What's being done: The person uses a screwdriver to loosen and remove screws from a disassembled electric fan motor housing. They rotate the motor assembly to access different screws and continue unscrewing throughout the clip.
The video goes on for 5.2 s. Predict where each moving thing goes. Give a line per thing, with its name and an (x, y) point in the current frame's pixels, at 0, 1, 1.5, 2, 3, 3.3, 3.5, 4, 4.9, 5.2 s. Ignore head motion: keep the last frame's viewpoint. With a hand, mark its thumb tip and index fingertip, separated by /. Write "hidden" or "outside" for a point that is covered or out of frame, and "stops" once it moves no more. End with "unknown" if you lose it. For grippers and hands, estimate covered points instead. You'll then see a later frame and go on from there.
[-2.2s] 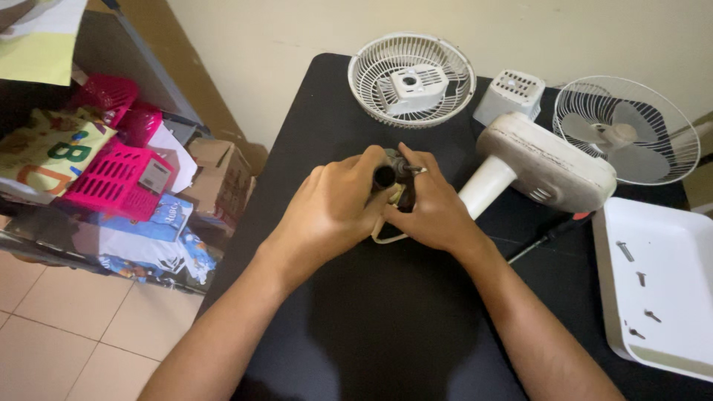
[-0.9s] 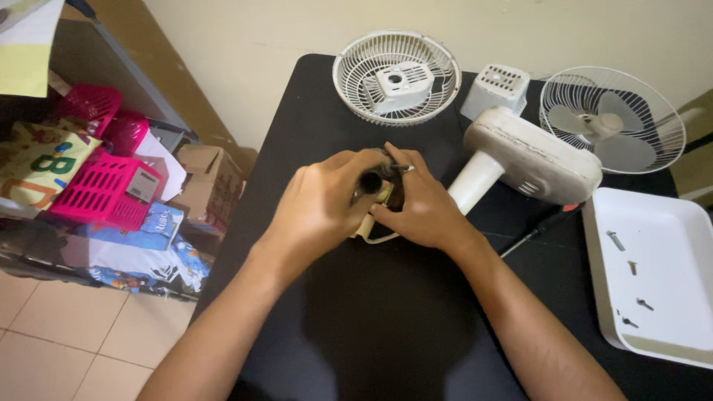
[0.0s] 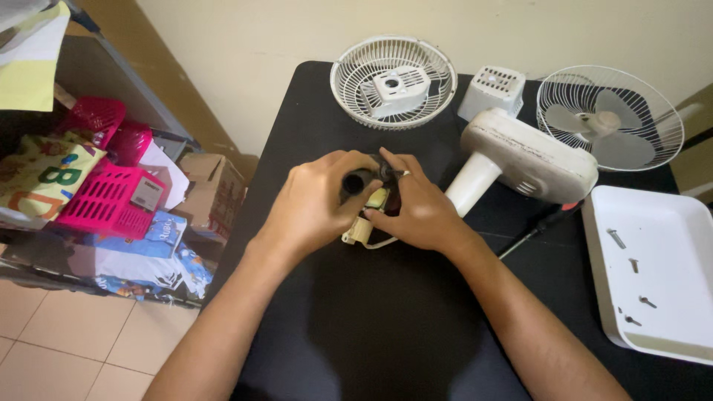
left hand: (378, 187)/(371, 170) (378, 178)/(370, 158) (381, 191)/(370, 175) (380, 192)/(371, 172) (368, 184)/(367, 157) (372, 185)/(361, 168) (373, 188)/(362, 173) (375, 194)/(366, 171) (374, 199)/(358, 176) (375, 198)/(354, 175)
right hand: (369, 216)/(386, 149) (370, 218)/(390, 150) (368, 218)/(390, 147) (368, 218)/(391, 145) (365, 217)/(387, 145) (368, 217)/(386, 147) (368, 217)/(386, 147) (368, 219)/(387, 149) (367, 218)/(384, 152) (366, 217)/(379, 161)

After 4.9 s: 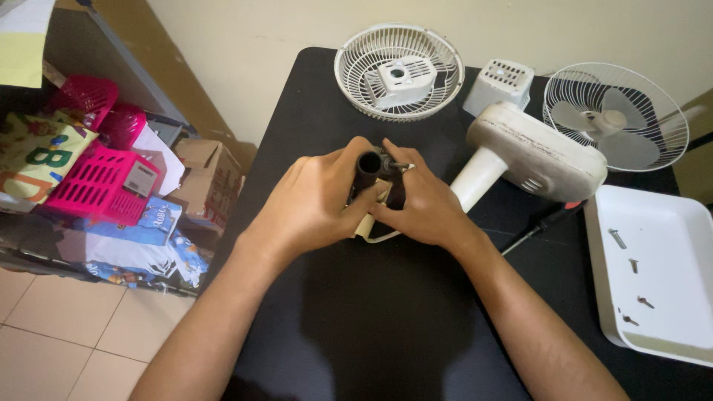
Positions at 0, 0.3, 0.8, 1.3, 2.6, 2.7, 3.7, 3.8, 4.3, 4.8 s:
black tube-handled brush: (368, 169) (365, 166) (369, 169) (354, 164) (369, 166) (372, 167) (370, 165) (375, 172) (369, 169) (360, 165)
left hand: (381, 190)/(364, 165) (381, 190)/(361, 164) (382, 189)/(365, 165) (381, 169)/(373, 148) (382, 187)/(364, 160) (387, 186)/(369, 157) (390, 185)/(374, 161) (395, 183)/(384, 163) (391, 175)/(378, 152) (381, 175)/(362, 167)
right hand: (370, 210)/(389, 142) (369, 209)/(383, 151) (369, 209)/(386, 144) (366, 208)/(387, 137) (370, 209)/(386, 140) (367, 209)/(384, 141) (366, 207)/(376, 161) (369, 209)/(382, 167) (368, 209)/(389, 142) (369, 210)/(388, 141)

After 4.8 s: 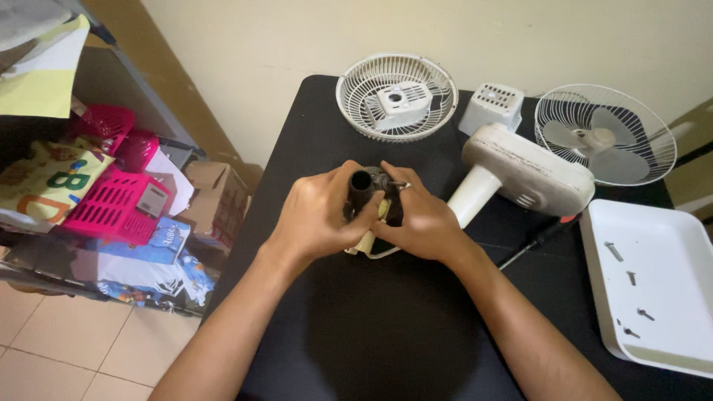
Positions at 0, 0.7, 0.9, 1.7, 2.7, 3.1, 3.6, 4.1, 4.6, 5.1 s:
black tube-handled brush: (360, 186) (357, 186) (355, 182) (361, 181) (371, 186) (366, 185) (366, 178) (364, 186) (368, 183) (329, 152)
left hand: (379, 195)/(362, 188) (377, 189)/(369, 165) (377, 183)/(367, 165) (383, 191)/(374, 166) (389, 199)/(376, 186) (386, 203)/(363, 187) (379, 198)/(369, 175) (383, 193)/(379, 169) (385, 198)/(374, 181) (350, 153)/(338, 143)

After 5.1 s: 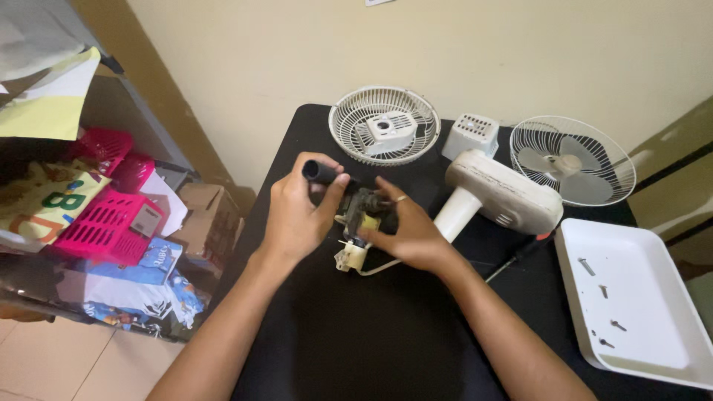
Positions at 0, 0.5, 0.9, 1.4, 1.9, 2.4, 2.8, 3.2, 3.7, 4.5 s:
black tube-handled brush: (325, 175) (348, 189) (374, 204) (433, 172) (420, 195) (422, 199) (410, 200) (417, 210) (413, 221) (419, 200)
fan motor assembly: (367, 219) (375, 223) (374, 236) (371, 222) (376, 229) stops
left hand: (345, 176)/(334, 166) (362, 191)/(351, 179) (396, 227)/(380, 189) (371, 232)/(358, 190) (377, 242)/(370, 195) (372, 229)/(369, 197) stops
right hand: (359, 234)/(381, 178) (378, 215)/(386, 178) (388, 221)/(375, 189) (427, 176)/(426, 165) (415, 203)/(418, 186) (416, 205)/(421, 191) (408, 207)/(411, 195) (409, 211)/(410, 207) (404, 229)/(404, 222) (412, 206)/(412, 197)

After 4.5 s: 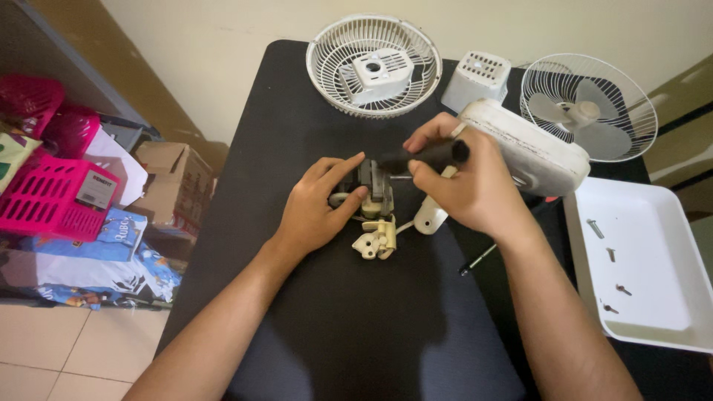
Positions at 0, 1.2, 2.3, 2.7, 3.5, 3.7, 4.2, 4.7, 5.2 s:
black tube-handled brush: (423, 158) (421, 151) (432, 167) (431, 168) (433, 160) (442, 150) (460, 127) (426, 163) (434, 156)
fan motor assembly: (371, 195) (373, 195) (372, 195) (371, 195) (371, 196) (371, 196) (369, 181) (370, 214) (373, 220)
left hand: (365, 191)/(361, 154) (365, 190)/(361, 154) (358, 198)/(361, 156) (358, 198)/(361, 156) (358, 199)/(362, 156) (359, 198)/(363, 156) (354, 172)/(358, 138) (361, 205)/(357, 172) (363, 213)/(357, 180)
right hand: (415, 167)/(415, 155) (413, 159)/(416, 144) (428, 181)/(426, 165) (425, 178)/(425, 163) (425, 169)/(429, 154) (430, 158)/(434, 144) (447, 129)/(454, 114) (424, 168)/(428, 143) (437, 157)/(450, 126)

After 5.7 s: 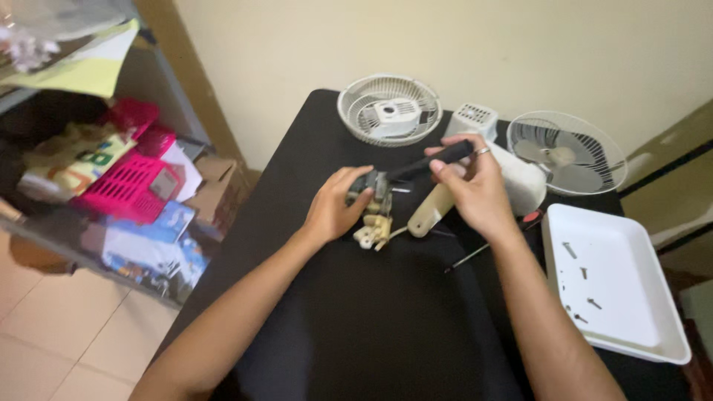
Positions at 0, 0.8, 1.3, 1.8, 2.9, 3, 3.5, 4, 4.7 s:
black tube-handled brush: (432, 162) (419, 145) (418, 156) (421, 164) (409, 182) (408, 178) (416, 176) (416, 155) (417, 157)
right hand: (436, 165)/(447, 145) (419, 153)/(425, 134) (420, 163)/(427, 143) (420, 171)/(425, 150) (406, 192)/(408, 175) (402, 187)/(406, 169) (413, 186)/(416, 169) (415, 164)/(424, 142) (414, 163)/(423, 146)

